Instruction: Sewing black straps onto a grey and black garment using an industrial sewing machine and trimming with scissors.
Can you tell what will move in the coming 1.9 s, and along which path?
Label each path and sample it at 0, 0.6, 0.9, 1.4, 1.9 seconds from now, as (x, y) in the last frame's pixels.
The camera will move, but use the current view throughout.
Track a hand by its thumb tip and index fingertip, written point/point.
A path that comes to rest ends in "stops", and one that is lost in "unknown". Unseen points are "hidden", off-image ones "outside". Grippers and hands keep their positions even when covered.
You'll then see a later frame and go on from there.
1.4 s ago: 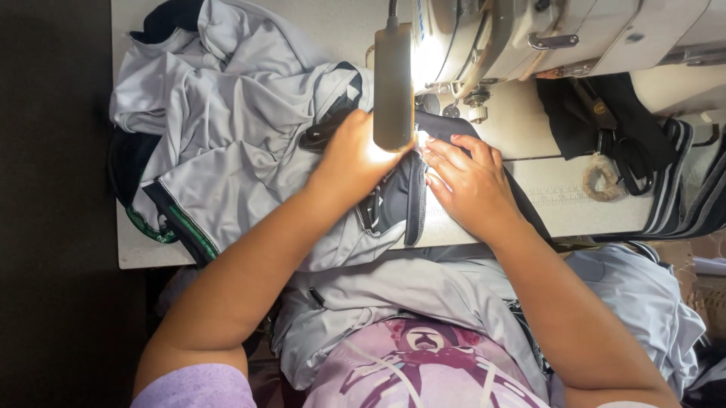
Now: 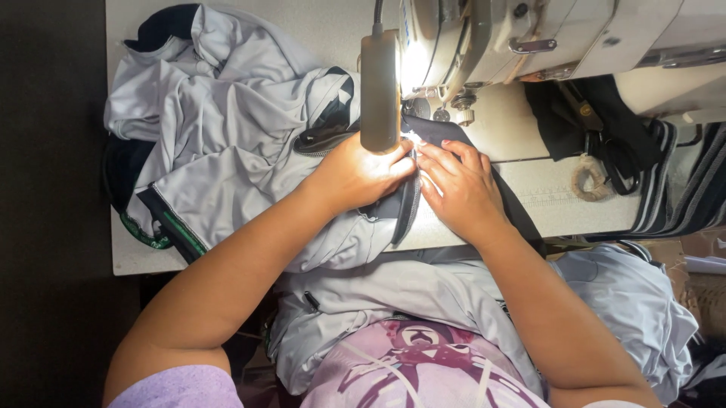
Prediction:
long black strap: (513, 204) (509, 201) (510, 202) (488, 201) (488, 201)
right hand: (426, 179)/(419, 161) (425, 178)/(419, 160) (425, 179)/(419, 161) (385, 250)/(390, 231) (383, 257)/(383, 217)

